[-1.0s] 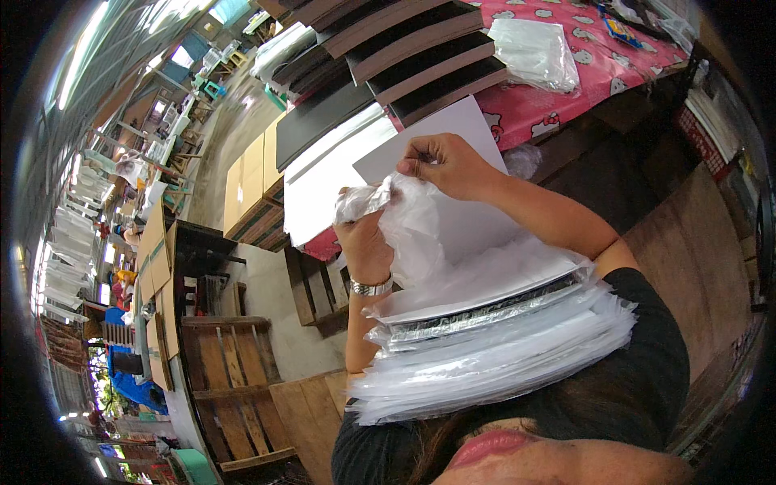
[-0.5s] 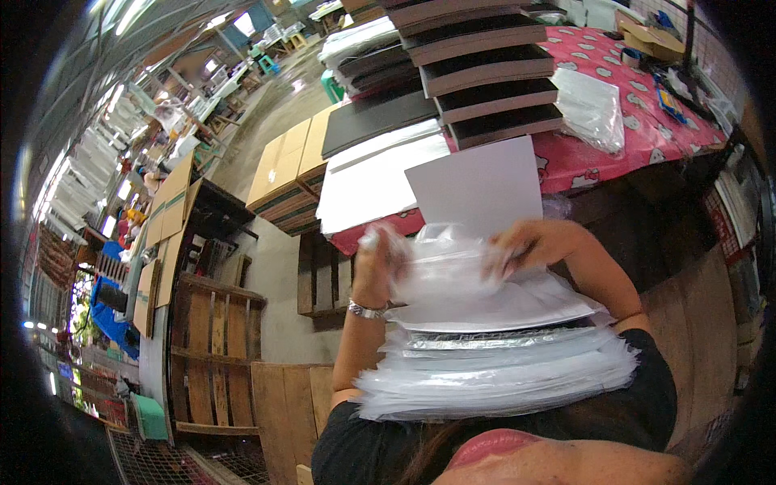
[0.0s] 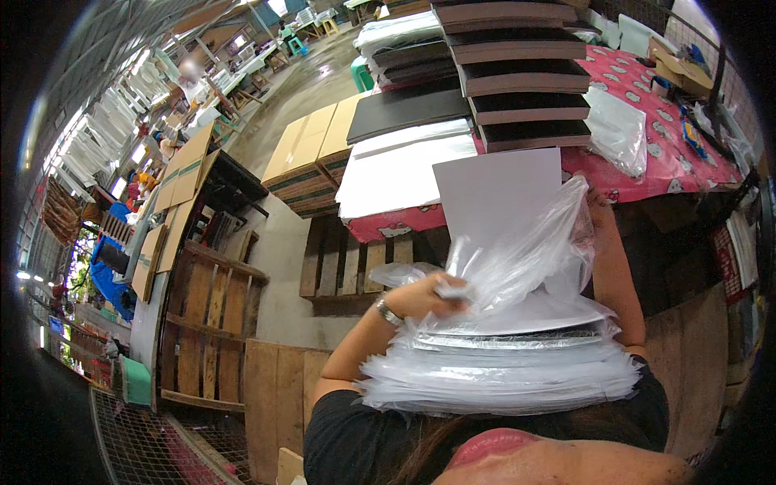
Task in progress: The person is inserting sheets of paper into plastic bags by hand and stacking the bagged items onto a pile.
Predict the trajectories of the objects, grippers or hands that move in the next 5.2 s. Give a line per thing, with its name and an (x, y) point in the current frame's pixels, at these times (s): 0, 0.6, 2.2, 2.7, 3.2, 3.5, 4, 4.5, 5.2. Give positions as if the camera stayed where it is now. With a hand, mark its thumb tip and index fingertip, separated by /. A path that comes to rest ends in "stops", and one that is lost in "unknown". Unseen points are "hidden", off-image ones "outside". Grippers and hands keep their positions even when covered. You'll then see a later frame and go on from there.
bunch of clear plastic bags: (524, 257) (485, 275) (479, 258) (382, 269) (484, 235) (481, 235) (503, 250) (498, 254) (475, 246)
white paper sheet: (500, 212) (500, 212) (495, 252) (505, 322) (520, 310) stops
black paper sheet: hidden hidden (544, 201) (544, 201) (544, 201) (544, 201) (544, 201) (544, 201) (529, 216)
left hand: (450, 295)/(454, 288) (393, 275)/(421, 268) (456, 268)/(455, 271) (363, 242)/(355, 234) (463, 206)/(461, 193) (466, 198)/(455, 197) (431, 251)/(441, 261) (433, 271)/(443, 276) (426, 184)/(422, 168)
right hand: (571, 202)/(562, 207) (577, 243)/(562, 229) (558, 283)/(552, 278) (526, 308)/(511, 299) (493, 199)/(489, 176) (490, 184)/(494, 186) (560, 232)/(550, 244) (565, 227)/(558, 229) (557, 174)/(552, 140)

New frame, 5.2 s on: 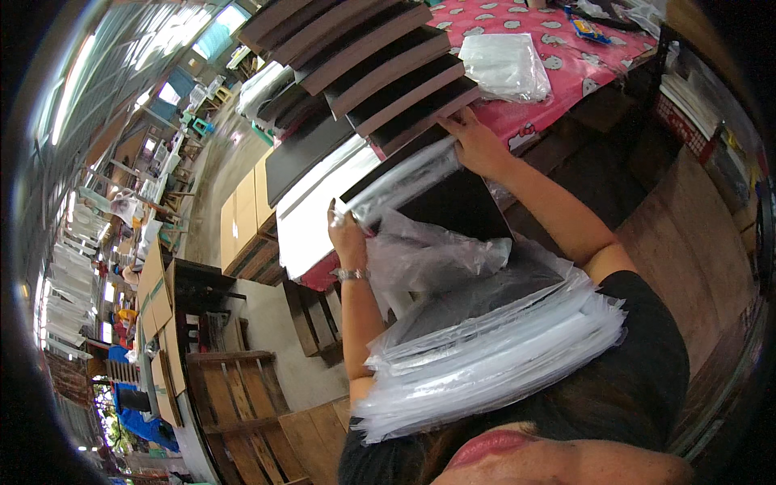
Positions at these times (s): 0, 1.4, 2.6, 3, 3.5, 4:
bunch of clear plastic bags: (418, 249) (362, 317) (412, 254) (455, 241) (419, 258) (424, 254)
black paper sheet: (443, 204) (477, 285) (478, 295) stops
left hand: (349, 215)/(340, 202) (325, 303)/(330, 304) (381, 230)/(371, 217) (386, 287)/(388, 277) (344, 273)/(355, 268) (333, 281)/(346, 267)
right hand: (461, 143)/(440, 115) (492, 255)/(477, 252) (393, 183)/(394, 185) (468, 168)/(461, 183) (466, 202)/(466, 204) (497, 201)/(464, 187)

